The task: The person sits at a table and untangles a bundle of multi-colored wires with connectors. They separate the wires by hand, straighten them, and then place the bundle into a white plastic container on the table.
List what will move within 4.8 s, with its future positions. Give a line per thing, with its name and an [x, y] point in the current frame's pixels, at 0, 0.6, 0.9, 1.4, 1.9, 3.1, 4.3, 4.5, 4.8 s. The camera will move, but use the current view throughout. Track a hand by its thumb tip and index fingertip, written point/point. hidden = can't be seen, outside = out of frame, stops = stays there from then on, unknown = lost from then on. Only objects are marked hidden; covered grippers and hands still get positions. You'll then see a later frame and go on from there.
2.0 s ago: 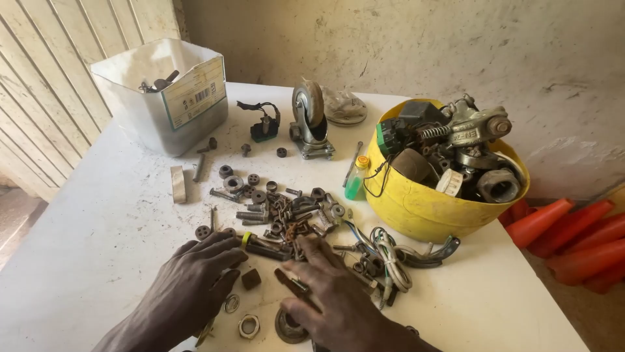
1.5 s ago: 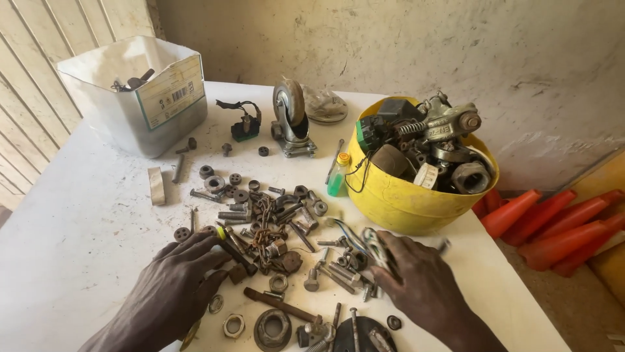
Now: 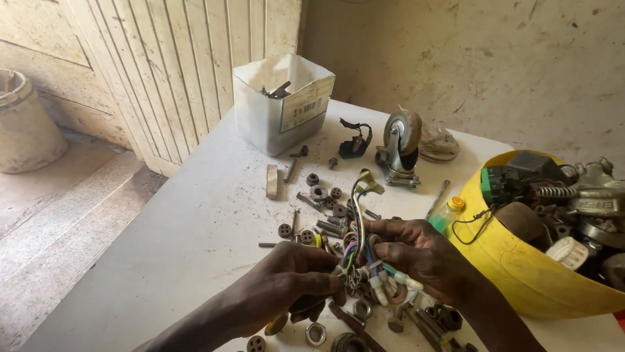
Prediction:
bundle of multi-colored wires with connectors: [363, 256] [340, 227] [346, 225] [355, 251] [346, 247] [346, 241] [336, 247] [340, 243] [363, 225]
left hand: [343, 283]/[346, 297] [332, 276]/[338, 248] [331, 259]/[333, 284] [331, 263]/[340, 256] [327, 261]/[343, 247] [345, 276]/[347, 270] [316, 263]/[344, 252] [320, 258]/[344, 252] [334, 263]/[334, 226]
right hand: [375, 246]/[352, 232] [358, 259]/[353, 216] [370, 250]/[371, 209] [374, 243]/[363, 228] [357, 265]/[339, 259] [354, 274]/[342, 254] [361, 263]/[348, 239] [369, 253]/[355, 236] [400, 226]/[381, 220]

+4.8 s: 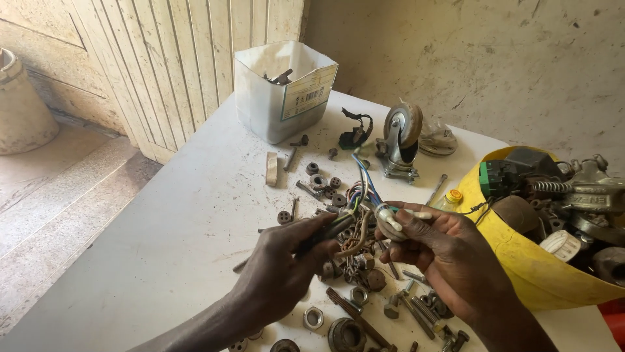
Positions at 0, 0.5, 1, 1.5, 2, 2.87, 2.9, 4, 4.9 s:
bundle of multi-colored wires with connectors: [365, 212] [361, 197] [369, 203] [371, 200] [338, 218] [332, 222] [332, 223] outside outside
left hand: [336, 249]/[336, 213] [306, 204]/[322, 208] [318, 236]/[334, 218] [314, 227]/[331, 226] [333, 250]/[349, 230] [330, 234]/[339, 231] [330, 235]/[339, 233] outside outside
right hand: [401, 215]/[382, 209] [392, 225]/[387, 195] [411, 210]/[395, 195] [412, 207]/[398, 192] [372, 248]/[364, 211] [353, 259]/[353, 217] [351, 261]/[353, 219] outside outside

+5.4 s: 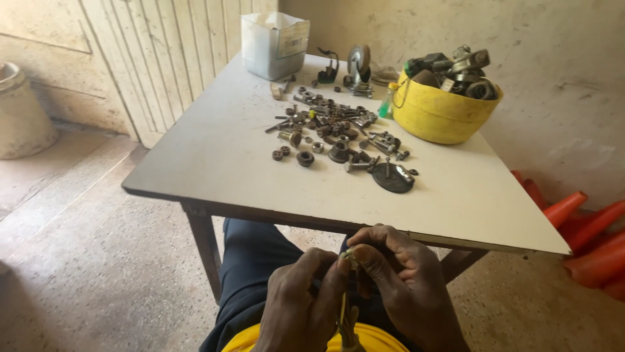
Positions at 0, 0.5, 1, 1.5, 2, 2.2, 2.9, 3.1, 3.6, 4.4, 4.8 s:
bundle of multi-colored wires with connectors: [347, 301] [352, 304] [350, 302] [346, 290] [341, 200] [340, 190] [334, 223] [335, 230] [329, 244] [291, 218] [311, 198]
left hand: [348, 262]/[345, 272] [352, 257]/[352, 271] [344, 256]/[346, 272] [344, 243]/[347, 265] [340, 158]/[349, 152] [334, 150]/[340, 144] [329, 163]/[347, 164] [334, 172]/[353, 172] [334, 178]/[349, 187] [261, 160]/[282, 159] [291, 175]/[312, 178]
right hand: [355, 247]/[347, 252] [368, 243]/[357, 243] [361, 252]/[354, 253] [367, 233]/[358, 238] [356, 133]/[350, 135] [352, 112]/[350, 120] [351, 158]/[346, 137] [361, 152]/[358, 138] [359, 159]/[348, 149] [310, 243]/[297, 219] [325, 205]/[316, 205]

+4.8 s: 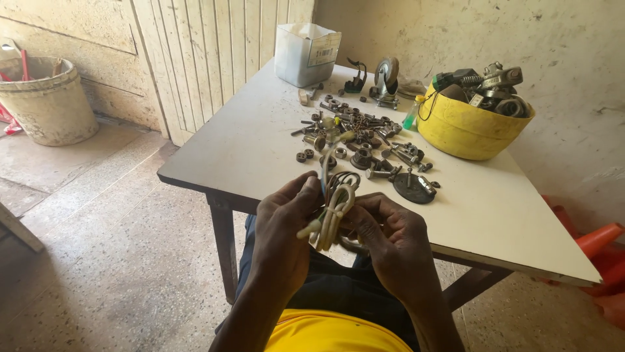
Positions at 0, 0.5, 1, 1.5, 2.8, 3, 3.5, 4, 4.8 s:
bundle of multi-colored wires with connectors: [334, 203] [359, 185] [357, 193] [349, 196] [342, 200] [342, 199] [337, 202] [339, 197] [332, 202]
left hand: [316, 180]/[336, 184] [349, 214]/[349, 199] [335, 210]/[337, 202] [322, 199]/[333, 191] [333, 213]/[337, 207] [339, 214]/[350, 210] [328, 213]/[342, 208] [318, 207]/[332, 194] [324, 215]/[336, 225]
right hand: [347, 212]/[337, 211] [362, 210]/[364, 215] [353, 218]/[352, 224] [345, 228]/[352, 192] [345, 232]/[353, 211] [340, 233]/[352, 215] [349, 235]/[340, 223] [317, 251]/[321, 231] [323, 246]/[333, 223]

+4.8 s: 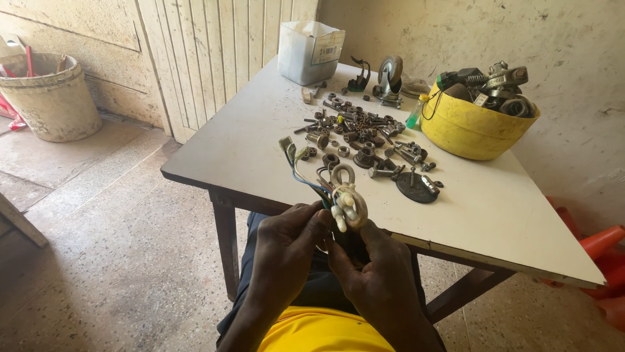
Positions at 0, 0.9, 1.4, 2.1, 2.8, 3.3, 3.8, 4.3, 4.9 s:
bundle of multi-colored wires with connectors: [337, 200] [326, 201] [343, 195] [352, 201] [358, 235] [348, 230] [329, 237] [314, 221] [339, 219]
left hand: [329, 214]/[341, 224] [327, 222]/[322, 237] [326, 207]/[338, 198] [336, 216]/[339, 188] [333, 242]/[344, 261] [325, 237]/[344, 225] [335, 241]/[349, 238] [317, 221]/[336, 214] [322, 224]/[324, 196]
right hand: [327, 245]/[337, 222] [330, 242]/[337, 230] [333, 236]/[333, 221] [370, 205]/[378, 186] [387, 185]/[366, 188] [364, 192]/[361, 187] [361, 199]/[357, 194] [344, 246]/[341, 221] [344, 226]/[349, 209]

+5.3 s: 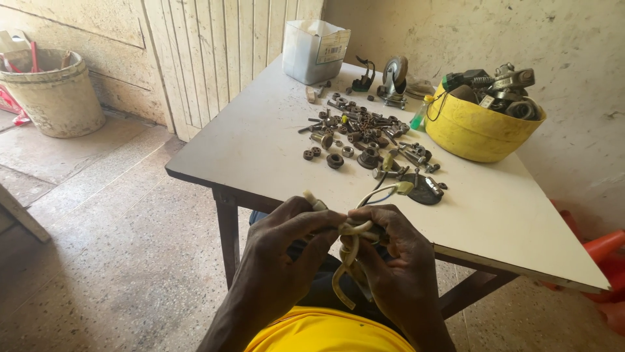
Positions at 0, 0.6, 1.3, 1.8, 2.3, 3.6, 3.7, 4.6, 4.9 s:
bundle of multi-colored wires with connectors: [350, 233] [351, 237] [347, 237] [344, 232] [352, 232] [350, 239] [349, 236] [334, 220] [323, 213]
left hand: [339, 234]/[347, 217] [331, 233]/[341, 215] [334, 227]/[337, 220] [327, 226]/[325, 197] [333, 237]/[307, 175] [343, 230]/[344, 215] [338, 223]/[341, 208] [314, 202]/[326, 202] [317, 202]/[321, 190]
right hand: [347, 236]/[350, 216] [346, 247]/[348, 226] [343, 244]/[337, 227] [345, 242]/[344, 224] [352, 234]/[352, 219] [356, 221]/[332, 230] [359, 214]/[329, 229] [350, 229]/[330, 226] [323, 250]/[320, 217]

